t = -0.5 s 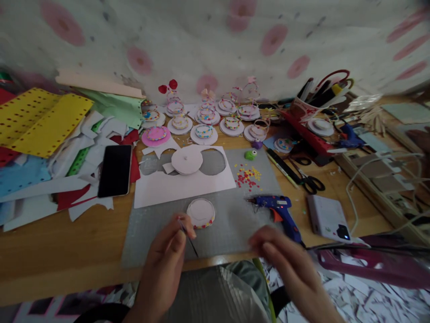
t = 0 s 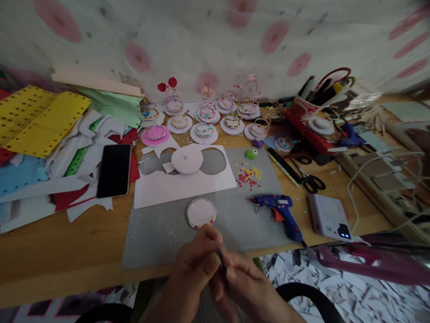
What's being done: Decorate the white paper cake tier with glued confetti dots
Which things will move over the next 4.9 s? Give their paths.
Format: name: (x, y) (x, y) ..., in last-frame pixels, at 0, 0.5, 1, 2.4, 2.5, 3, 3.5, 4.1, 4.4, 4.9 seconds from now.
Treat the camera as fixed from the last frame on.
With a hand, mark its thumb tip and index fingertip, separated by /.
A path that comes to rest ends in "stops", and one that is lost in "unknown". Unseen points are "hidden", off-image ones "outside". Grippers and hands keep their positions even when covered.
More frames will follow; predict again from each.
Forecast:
blue tweezers: (221, 261) (246, 229) (230, 224) (229, 227) (230, 228) (231, 227) (230, 227) (229, 226) (228, 226) (234, 233)
red confetti dot: (210, 217) (235, 215) (216, 216) (213, 220) stops
left hand: (216, 253)/(228, 269) (185, 235)/(189, 226) (203, 234)/(204, 212) (198, 226)/(202, 213) (198, 226)/(202, 213) (198, 228)/(201, 214) (201, 232)/(201, 214) (199, 234)/(202, 214) stops
right hand: (227, 267)/(218, 290) (251, 233)/(250, 250) (232, 226)/(240, 244) (229, 229)/(239, 245) (230, 229)/(242, 245) (232, 228)/(245, 245) (230, 229)/(243, 245) (229, 229)/(242, 245) (227, 229)/(240, 246) (229, 234)/(240, 251)

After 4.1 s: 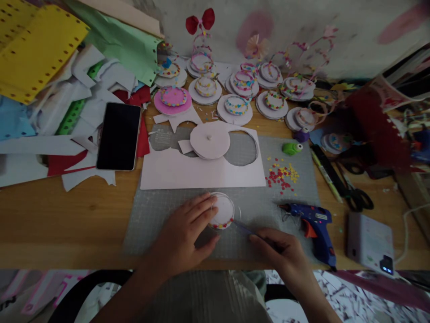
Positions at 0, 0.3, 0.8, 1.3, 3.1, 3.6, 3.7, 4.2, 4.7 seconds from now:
blue tweezers: (250, 231) (250, 231) (258, 242) (254, 241) (348, 202) (318, 189) (317, 189) (341, 236) (264, 310)
yellow confetti dot: hidden hidden hidden hidden hidden (296, 178) (296, 178) (295, 208) (199, 258)
right hand: (251, 234)/(264, 256) (250, 236)/(262, 257) (253, 244)/(261, 264) (250, 245)/(249, 251) (350, 207)/(339, 202) (320, 190)/(313, 191) (320, 191)/(312, 192) (350, 247)/(324, 239) (270, 317)/(245, 300)

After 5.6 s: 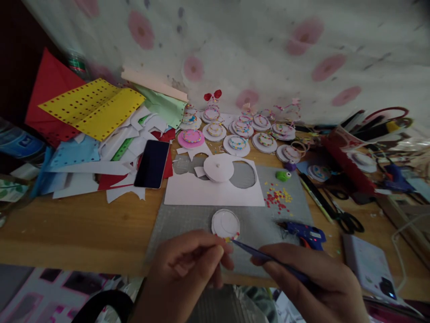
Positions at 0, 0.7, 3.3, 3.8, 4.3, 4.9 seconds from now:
blue hot glue gun: (307, 233) (307, 233) hidden (320, 233) (313, 235) (315, 236)
blue tweezers: (262, 257) (212, 236) (238, 257) (196, 231) (189, 238) (273, 285)
yellow confetti dot: (227, 240) (219, 220) (248, 242) (201, 212) (182, 207) (259, 244)
left hand: (225, 249)/(235, 257) (213, 244)/(213, 252) (239, 263)/(238, 272) (193, 233)/(193, 243) (190, 230)/(191, 231) (275, 270)/(282, 286)
right hand: (262, 261)/(253, 264) (297, 243)/(327, 242) unknown

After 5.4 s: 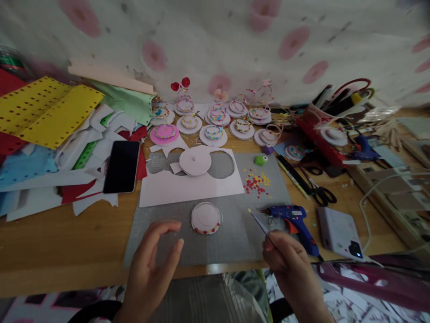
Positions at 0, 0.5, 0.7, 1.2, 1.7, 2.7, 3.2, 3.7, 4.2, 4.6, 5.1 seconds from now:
blue tweezers: (264, 230) (235, 232) (234, 232) (235, 231) (236, 231) (236, 232) (236, 232) (234, 231) (234, 231) (319, 210) (283, 192)
yellow confetti dot: (249, 211) (222, 224) (221, 224) (220, 222) stops
left hand: (181, 241)/(183, 229) (201, 243)/(206, 214) (201, 242)/(206, 214) (201, 242)/(206, 213) (200, 241)/(206, 213) (202, 241)/(205, 213) (202, 241)/(205, 213) (201, 241)/(206, 214) (200, 241)/(205, 214) (195, 238)/(205, 212) (176, 233)/(185, 213)
right hand: (270, 234)/(269, 254) (238, 234)/(246, 254) (238, 234)/(246, 253) (238, 233)/(246, 252) (239, 232)/(248, 251) (239, 235)/(245, 253) (240, 234)/(245, 250) (238, 235)/(244, 252) (238, 233)/(244, 250) (324, 224)/(317, 224) (288, 193)/(284, 197)

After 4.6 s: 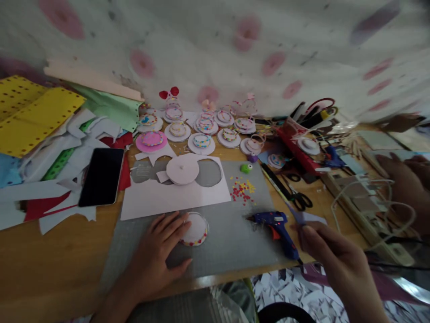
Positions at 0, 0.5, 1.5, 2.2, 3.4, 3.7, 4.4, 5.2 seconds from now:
blue tweezers: (297, 218) (267, 200) (267, 196) (271, 213) (217, 263) (242, 241) (196, 288) (150, 275)
red confetti dot: hidden hidden (250, 193) (254, 207) (134, 282) (139, 274) (158, 283) (149, 242)
left hand: (182, 253)/(193, 224) (162, 249)/(171, 227) (148, 238)/(156, 229) (167, 245)/(171, 239) (127, 282)/(120, 305) (131, 276)/(125, 299) (149, 280)/(145, 301) (149, 276)/(155, 294)
right hand: (301, 231)/(296, 231) (271, 201)/(268, 205) (269, 196)/(269, 204) (280, 214)/(274, 224) (211, 271)/(210, 271) (239, 257)/(233, 249) (187, 295)/(195, 304) (226, 266)/(223, 261)

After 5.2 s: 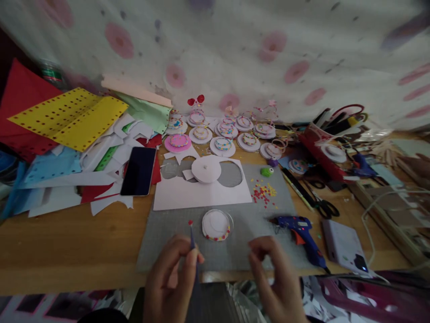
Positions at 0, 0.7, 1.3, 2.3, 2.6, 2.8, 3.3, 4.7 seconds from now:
blue hot glue gun: (296, 226) (306, 226) (298, 235) (297, 235) (300, 236) (301, 236) (298, 219) (310, 221)
blue tweezers: (193, 249) (212, 255) (233, 268) (231, 268) (231, 268) (229, 268) (220, 262) (260, 253)
red confetti dot: (190, 223) (214, 237) (235, 245) (233, 246) (233, 245) (231, 242) (220, 236) (243, 232)
left hand: (194, 249)/(198, 266) (210, 264)/(212, 286) (228, 276)/(229, 306) (226, 277)/(228, 307) (228, 274)/(234, 305) (224, 271)/(229, 303) (217, 265)/(222, 292) (260, 255)/(270, 262)
right hand: (256, 254)/(251, 251) (296, 233)/(311, 233) (287, 241)/(309, 251) (280, 241)/(301, 253) (281, 241)/(302, 251) (281, 243)/(303, 249) (286, 234)/(303, 226) (268, 265)/(259, 266)

